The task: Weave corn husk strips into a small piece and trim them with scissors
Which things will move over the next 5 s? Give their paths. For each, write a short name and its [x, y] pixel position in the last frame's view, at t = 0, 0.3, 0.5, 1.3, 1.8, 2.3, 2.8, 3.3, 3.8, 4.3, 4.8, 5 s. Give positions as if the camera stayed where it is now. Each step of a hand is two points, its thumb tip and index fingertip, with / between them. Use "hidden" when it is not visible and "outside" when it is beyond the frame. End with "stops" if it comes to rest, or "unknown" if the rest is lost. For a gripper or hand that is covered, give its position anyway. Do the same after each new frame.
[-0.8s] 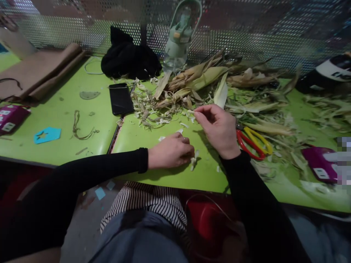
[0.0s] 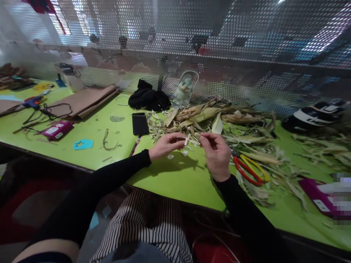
small woven corn husk piece: [186, 142] [186, 144] [185, 144] [187, 146] [190, 148] [188, 149] [188, 150] [187, 149] [187, 150] [181, 149] [180, 153] [180, 150]
short pale corn husk strip: [198, 134] [189, 140] [187, 141] [188, 145] hidden hidden hidden hidden hidden hidden hidden hidden
left hand: [188, 144]/[189, 140] [190, 144]/[188, 143] [191, 146]/[189, 143] [192, 147]/[188, 147] [190, 146]/[186, 148] [190, 149]/[187, 151] [188, 146]/[188, 150] [191, 152]/[189, 152] [188, 148]/[186, 149] [184, 148]/[182, 149] [182, 154]/[180, 155] [184, 153]/[181, 150]
right hand: [199, 137]/[199, 136] [192, 142]/[190, 142] [191, 142]/[190, 142] [191, 146]/[187, 147] [193, 144]/[192, 139] [188, 145]/[189, 149] [189, 145]/[189, 148] [189, 145]/[190, 148] [195, 141]/[195, 142] [186, 148]/[177, 144] [183, 155]/[181, 156] [183, 153]/[184, 158]

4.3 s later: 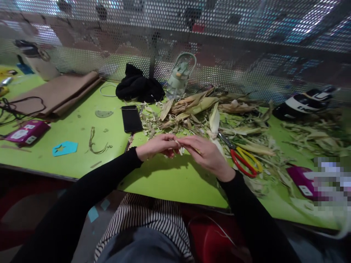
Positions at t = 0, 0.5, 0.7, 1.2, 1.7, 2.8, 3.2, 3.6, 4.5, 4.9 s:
small woven corn husk piece: [180, 148] [178, 151] [177, 148] [181, 147] [184, 151] [180, 149] [173, 136] [174, 137] [175, 140] [175, 141]
left hand: [182, 146]/[181, 147] [180, 152]/[178, 153] [182, 150]/[179, 147] [188, 151]/[183, 147] [189, 148]/[184, 148] [187, 150]/[182, 148] [178, 134]/[173, 134] [181, 135]/[175, 136] stops
right hand: [184, 146]/[175, 142] [181, 153]/[178, 153] [181, 150]/[182, 155] [186, 149]/[188, 158] [187, 150]/[191, 159] [187, 148]/[189, 157] [209, 141]/[213, 145] [206, 147]/[206, 150] [226, 142]/[223, 144] [222, 143]/[222, 146]

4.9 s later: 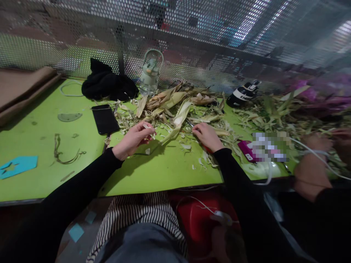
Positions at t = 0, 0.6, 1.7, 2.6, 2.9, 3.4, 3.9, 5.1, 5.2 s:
small woven corn husk piece: [152, 134] [153, 133] [149, 127] [152, 128] [151, 128] [152, 130] [154, 134] [157, 130] [159, 131]
long thin green husk strip: [192, 129] [208, 116] [168, 33] [160, 126] [156, 128] [157, 129] [164, 126] [157, 136] [158, 137]
left hand: [158, 129]/[151, 130] [157, 129]/[152, 130] [152, 120]/[146, 121] [155, 124]/[151, 125] [155, 125]/[150, 126] [156, 125]/[151, 126] [158, 129]/[153, 130] [159, 128]/[152, 128] [161, 131]/[154, 130]
right hand: [193, 130]/[193, 133] [210, 105]/[213, 106] [181, 20]/[176, 2] [159, 123]/[158, 122] [153, 127]/[154, 127] [156, 125]/[156, 128] [164, 116]/[165, 116] [157, 122]/[153, 129] [156, 124]/[153, 128]

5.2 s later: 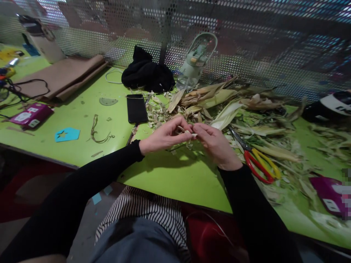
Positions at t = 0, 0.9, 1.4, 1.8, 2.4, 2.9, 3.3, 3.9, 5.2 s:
small woven corn husk piece: [192, 134] [183, 128] [186, 131] [187, 129] [187, 130] [187, 129] [190, 130] [188, 131] [187, 129]
left hand: [197, 135]/[186, 132] [186, 124]/[180, 125] [190, 129]/[185, 127] [191, 129]/[185, 127] [192, 130]/[186, 127] [191, 124]/[186, 126] [193, 130]/[190, 130] [192, 127]/[188, 127] [188, 123]/[186, 122]
right hand: [191, 125]/[184, 129] [189, 128]/[188, 133] [190, 129]/[193, 139] [189, 131]/[194, 140] [189, 126]/[193, 140] [189, 128]/[191, 138] [192, 126]/[193, 133] [191, 130]/[187, 126] [189, 128]/[190, 133]

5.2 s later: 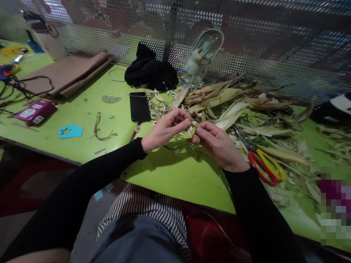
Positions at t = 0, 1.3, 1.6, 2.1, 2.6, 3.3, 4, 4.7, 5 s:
small woven corn husk piece: [191, 128] [188, 130] [188, 129] [190, 130] [190, 128] [193, 130] [192, 134] [191, 142] [192, 141]
long thin green husk strip: [192, 140] [191, 143] [191, 142] [191, 142] [193, 139] [194, 140] [193, 141] [196, 146] [196, 145]
left hand: [193, 122]/[190, 120] [190, 123]/[190, 124] [190, 123]/[189, 124] [192, 125]/[192, 125] [191, 122]/[190, 123] [195, 124]/[194, 124] [197, 128]/[195, 128] [199, 138]/[195, 139] [198, 136]/[194, 137]
right hand: [193, 127]/[194, 133] [188, 133]/[190, 136] [189, 132]/[190, 131] [190, 128]/[192, 130] [193, 127]/[195, 127] [194, 128]/[198, 130] [190, 131]/[193, 132] stops

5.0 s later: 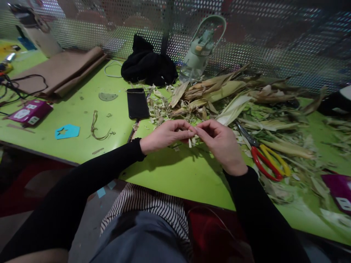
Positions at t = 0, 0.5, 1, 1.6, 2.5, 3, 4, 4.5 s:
small woven corn husk piece: [192, 138] [193, 131] [192, 137] [191, 138] [190, 141] [187, 133] [194, 133] [198, 131]
long thin green husk strip: [196, 142] [192, 141] [192, 137] [195, 129] [198, 127] [195, 125] hidden hidden
left hand: [199, 133]/[194, 134] [193, 124]/[191, 124] [194, 131]/[190, 131] [195, 132]/[189, 134] [195, 132]/[192, 134] [189, 121]/[187, 124] [193, 122]/[190, 121] [191, 121]/[188, 120]
right hand: [193, 128]/[193, 129] [187, 131]/[191, 127] [191, 134]/[192, 133] [196, 127]/[194, 131] [201, 125]/[200, 130] [197, 129]/[196, 127] [195, 129]/[193, 128] [192, 130]/[195, 125]

